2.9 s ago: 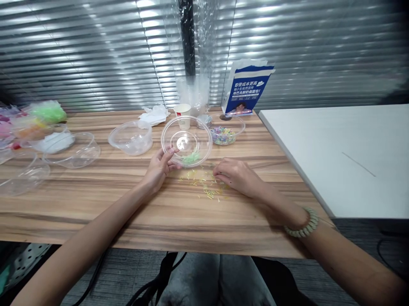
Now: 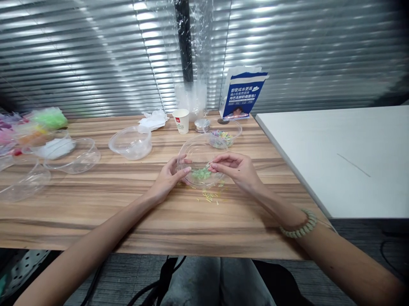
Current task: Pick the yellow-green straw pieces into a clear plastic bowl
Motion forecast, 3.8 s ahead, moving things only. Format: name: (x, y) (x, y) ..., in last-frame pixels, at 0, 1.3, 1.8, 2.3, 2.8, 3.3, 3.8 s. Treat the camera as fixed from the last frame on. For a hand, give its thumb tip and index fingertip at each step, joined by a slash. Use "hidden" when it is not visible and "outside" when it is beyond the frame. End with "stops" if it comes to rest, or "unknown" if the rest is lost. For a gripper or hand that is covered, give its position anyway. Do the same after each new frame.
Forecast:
clear plastic bowl with green straw pieces: (202, 163) (203, 164) (204, 165) (204, 165) (203, 162) (154, 126) (156, 129)
left hand: (190, 167)/(188, 156) (191, 169)/(190, 155) (192, 171)/(191, 156) (192, 171)/(191, 156) (190, 167)/(188, 154) (137, 134)/(151, 137) (134, 137)/(157, 142)
right hand: (211, 166)/(214, 162) (215, 165)/(206, 161) (215, 168)/(207, 172) (214, 169)/(204, 170) (234, 155)/(216, 147) (225, 164)/(221, 164) (222, 181)/(222, 182)

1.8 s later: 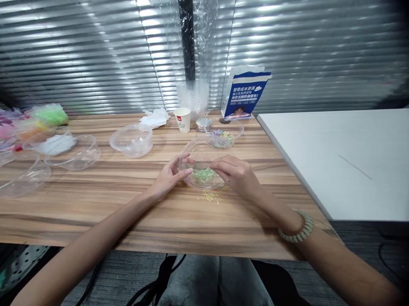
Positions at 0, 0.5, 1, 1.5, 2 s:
clear plastic bowl with green straw pieces: (204, 164) (205, 164) (204, 161) (155, 124) (157, 128)
left hand: (192, 169)/(191, 155) (193, 170)/(192, 155) (190, 166)/(189, 153) (138, 132)/(152, 135) (135, 135)/(157, 140)
right hand: (216, 167)/(208, 171) (215, 168)/(205, 169) (235, 155)/(217, 146) (226, 164)/(221, 164) (223, 180)/(222, 182)

